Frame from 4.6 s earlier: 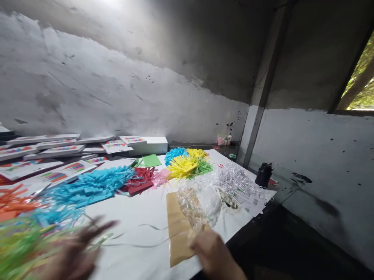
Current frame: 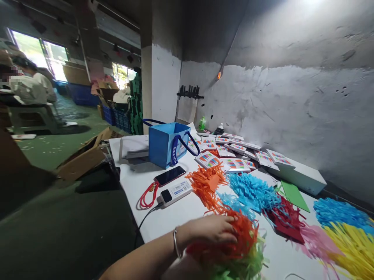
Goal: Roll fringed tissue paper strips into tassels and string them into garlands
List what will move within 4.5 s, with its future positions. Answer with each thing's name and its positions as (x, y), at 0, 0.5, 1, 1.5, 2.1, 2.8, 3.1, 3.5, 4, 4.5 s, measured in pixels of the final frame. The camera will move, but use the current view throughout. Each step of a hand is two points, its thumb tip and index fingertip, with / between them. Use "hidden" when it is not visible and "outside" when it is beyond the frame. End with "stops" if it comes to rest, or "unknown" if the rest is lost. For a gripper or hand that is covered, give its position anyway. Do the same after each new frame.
orange tissue tassel: (225, 240) (216, 219) stops
green tissue tassel: (241, 268) (241, 268) (241, 268) (241, 268) (241, 268) (241, 268) (241, 268) (241, 268) (241, 268) (225, 262)
left hand: (236, 240)/(233, 231) (228, 188)/(226, 184) (226, 177)/(223, 177) outside outside unknown

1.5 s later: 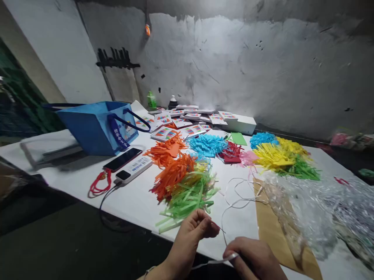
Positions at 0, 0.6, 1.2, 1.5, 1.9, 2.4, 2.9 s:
white ribbon string: (233, 204) (239, 218) (239, 212) (240, 214) (242, 211) (251, 214) hidden
left hand: (213, 216)/(210, 226) (232, 251)/(226, 261) (244, 254)/(248, 256) (245, 257)/(238, 272) (254, 264)/(255, 246) (239, 227)/(238, 238) (211, 204)/(211, 207)
right hand: (229, 250)/(223, 259) (241, 261)/(240, 273) (253, 262)/(249, 264) (277, 244)/(274, 248) (262, 246)/(259, 251) (320, 220)/(317, 218) unknown

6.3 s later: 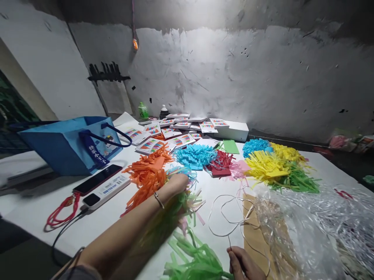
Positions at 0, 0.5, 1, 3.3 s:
yellow tissue tassel: (178, 201) (181, 191) (181, 203) (195, 266)
left hand: (197, 181)/(196, 176) (189, 154)/(187, 154) (215, 224)/(214, 224) (202, 257)/(202, 259)

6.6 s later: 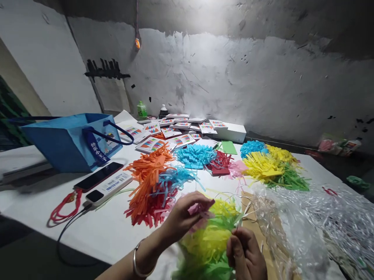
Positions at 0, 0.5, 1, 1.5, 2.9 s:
white ribbon string: hidden (247, 210) (243, 214) (244, 213) (260, 267)
green tissue tassel: (205, 268) (205, 268) (205, 268) (205, 268) (219, 277)
yellow tissue tassel: (205, 240) (205, 240) (205, 240) (205, 240) (211, 247)
pink tissue tassel: (196, 216) (198, 226) (188, 234) (187, 237) (184, 227)
left hand: (210, 213)/(211, 207) (180, 210)/(187, 204) (204, 236)/(204, 234) (207, 240)/(208, 240) (207, 273)/(218, 247)

